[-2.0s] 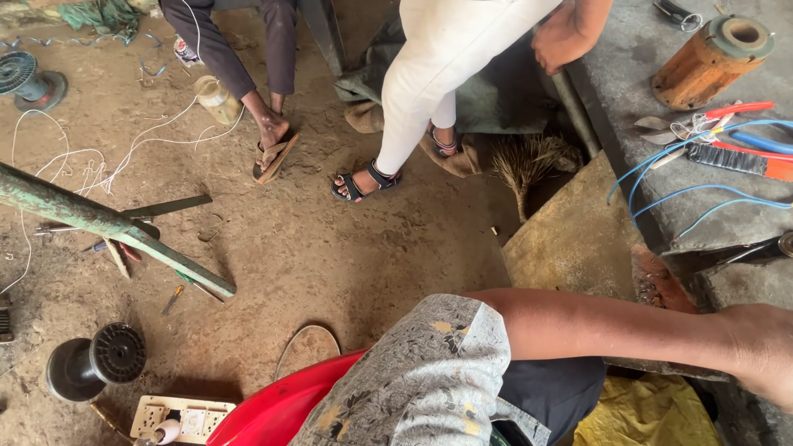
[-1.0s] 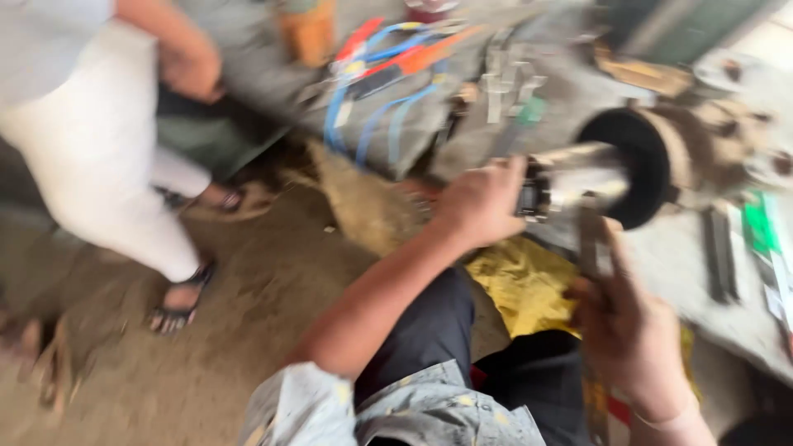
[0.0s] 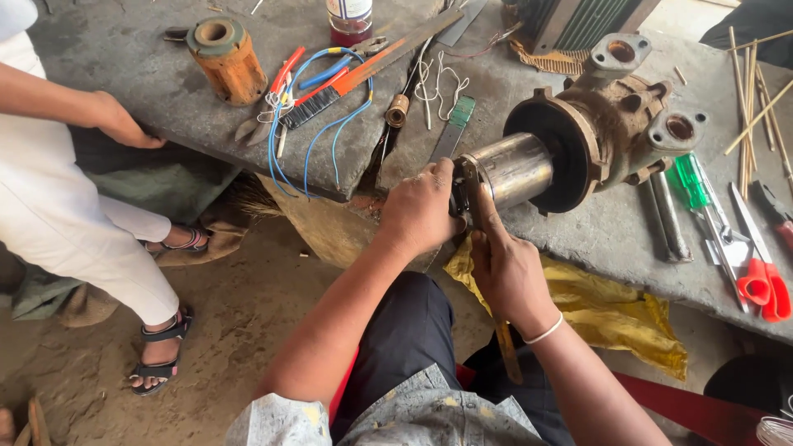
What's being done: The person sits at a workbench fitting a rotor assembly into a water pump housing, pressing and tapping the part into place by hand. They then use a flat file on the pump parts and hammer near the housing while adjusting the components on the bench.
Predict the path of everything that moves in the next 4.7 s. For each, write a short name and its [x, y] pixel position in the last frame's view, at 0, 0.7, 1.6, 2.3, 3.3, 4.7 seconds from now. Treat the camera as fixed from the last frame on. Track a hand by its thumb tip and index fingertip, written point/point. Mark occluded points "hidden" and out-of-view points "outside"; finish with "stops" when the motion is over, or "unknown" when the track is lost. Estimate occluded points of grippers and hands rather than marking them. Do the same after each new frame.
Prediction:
flat metal file blade: [489, 270] [520, 295] [489, 254] [491, 269] [494, 260] [503, 293]
right hand: [480, 243]/[491, 188] [506, 277]/[506, 224] [478, 241]/[482, 190] [479, 252]/[487, 206] [483, 232]/[491, 190] [488, 264]/[493, 225]

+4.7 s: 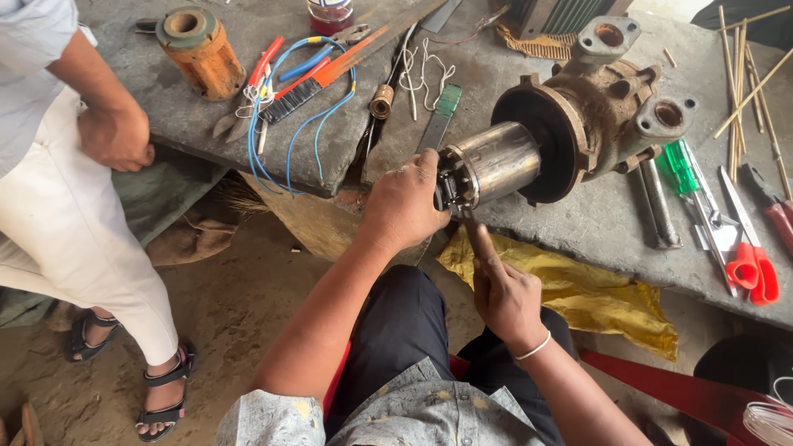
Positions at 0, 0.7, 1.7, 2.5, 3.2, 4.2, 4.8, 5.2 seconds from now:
steel rotor with attached rusty pump housing: [507, 159] [506, 159] [504, 159] [505, 161] [501, 161] [483, 157] [469, 160] [498, 161]
flat metal file blade: [493, 285] [485, 265] [487, 280] [489, 274] [481, 271] [519, 173] [489, 149] [512, 253]
left hand: [446, 212]/[430, 162] [442, 212]/[429, 164] [445, 217]/[428, 162] [444, 218]/[428, 164] [428, 193]/[430, 164] [437, 218]/[425, 163] [439, 213]/[431, 187] [445, 221]/[420, 155]
right hand: [478, 256]/[482, 217] [469, 248]/[475, 206] [472, 258]/[480, 204] [477, 262]/[477, 213] [479, 264]/[477, 227] [505, 184]/[515, 153] [484, 147]/[489, 129] [503, 246]/[507, 206]

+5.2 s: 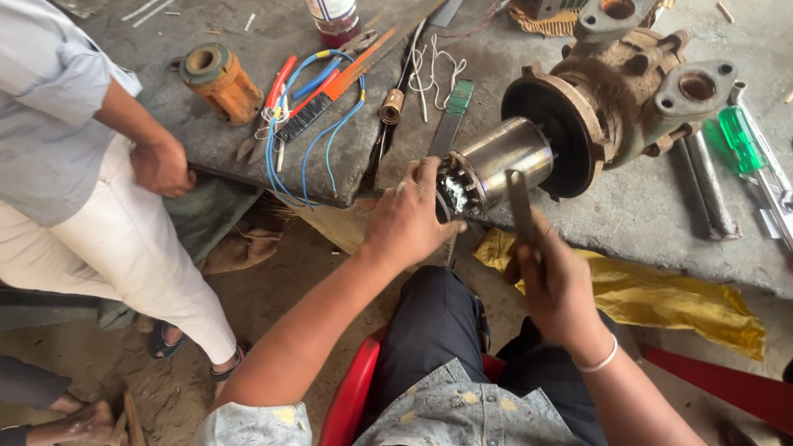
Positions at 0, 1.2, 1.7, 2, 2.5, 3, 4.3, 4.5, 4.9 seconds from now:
steel rotor with attached rusty pump housing: [515, 156] [521, 156] [522, 154] [521, 165] [527, 169] [523, 154] [519, 155] [517, 155] [510, 156]
flat metal file blade: [533, 254] [497, 268] [491, 247] [488, 247] [497, 244] hidden [624, 241] [720, 71] [692, 128]
left hand: [463, 222]/[432, 158] [454, 215]/[439, 173] [451, 211]/[440, 166] [453, 198]/[446, 163] [452, 197]/[448, 171] [466, 214]/[441, 171] [463, 220]/[453, 153] [473, 229]/[464, 149] [478, 216]/[442, 138]
right hand: [523, 246]/[525, 204] [484, 250]/[481, 196] [476, 237]/[479, 186] [487, 249]/[495, 205] [495, 233]/[491, 184] [498, 293]/[493, 243] [634, 217]/[629, 177] [699, 105]/[683, 66] [617, 106]/[616, 96]

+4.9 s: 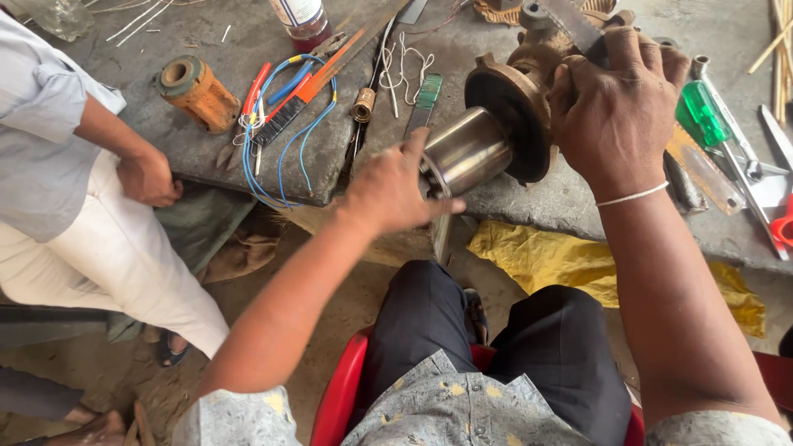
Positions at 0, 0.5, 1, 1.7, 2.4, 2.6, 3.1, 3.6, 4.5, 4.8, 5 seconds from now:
flat metal file blade: [647, 105] [641, 106] [648, 94] [479, 269] [473, 280] [474, 291] [472, 294] [477, 285] [472, 267] [489, 294] [482, 299]
left hand: [454, 207]/[415, 133] [438, 188]/[432, 151] [451, 212]/[432, 125] [436, 215]/[416, 130] [435, 213]/[414, 128] [434, 216]/[415, 130] [432, 210]/[414, 127] [436, 210]/[414, 125] [433, 215]/[417, 130] [434, 215]/[416, 130] [438, 211]/[416, 127]
right hand: [574, 89]/[573, 79] [586, 101]/[585, 91] [580, 79]/[578, 54] [470, 260]/[467, 205] [451, 248]/[450, 192] [450, 247]/[446, 189] [451, 248]/[454, 193] [463, 264]/[455, 211] [455, 241]/[453, 197] [472, 259]/[474, 214] [464, 269]/[470, 219]

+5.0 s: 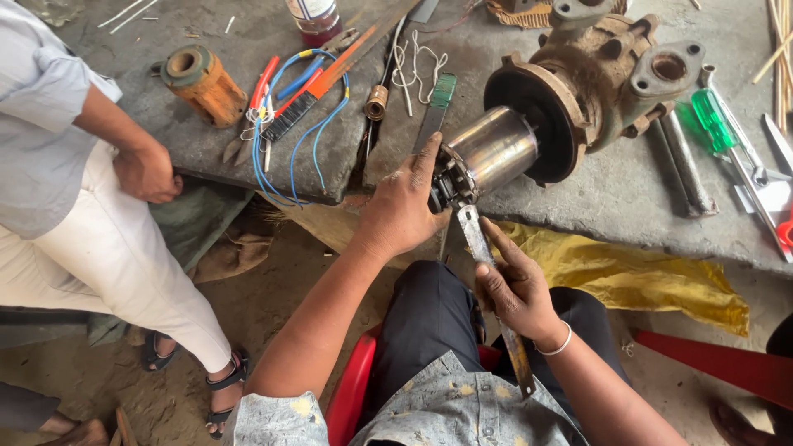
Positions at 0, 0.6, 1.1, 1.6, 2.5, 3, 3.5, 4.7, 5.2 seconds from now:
flat metal file blade: [496, 300] [494, 288] [492, 267] [483, 260] [487, 254] [485, 256] [488, 265] [501, 289] [510, 286]
right hand: [479, 270]/[483, 220] [479, 256]/[478, 222] [480, 254]/[475, 201] [472, 247]/[473, 197] [477, 240]/[480, 198] [476, 241]/[478, 201] [480, 253]/[481, 211] [482, 251]/[480, 206] [477, 236]/[471, 188]

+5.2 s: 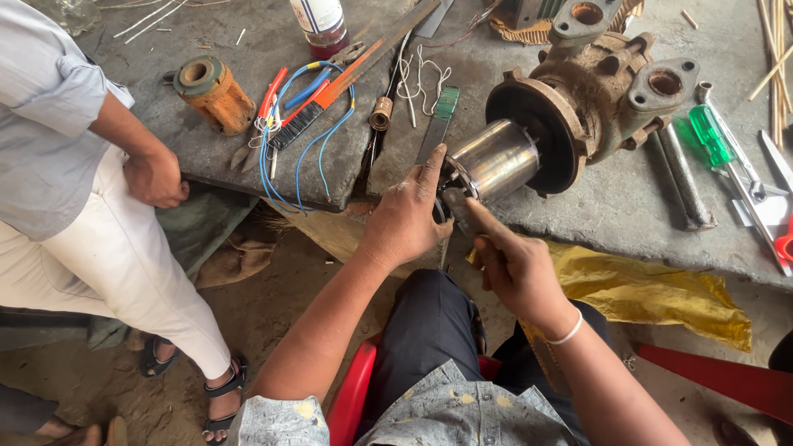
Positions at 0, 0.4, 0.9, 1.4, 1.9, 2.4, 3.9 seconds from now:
flat metal file blade: [511, 295] [499, 280] [493, 271] [494, 272] [499, 275] [499, 282] [501, 287]
right hand: [479, 245]/[473, 198] [482, 245]/[476, 198] [475, 242]/[472, 196] [476, 242]/[474, 199] [491, 260]/[488, 218] [488, 261]/[484, 219] [484, 263]/[477, 219]

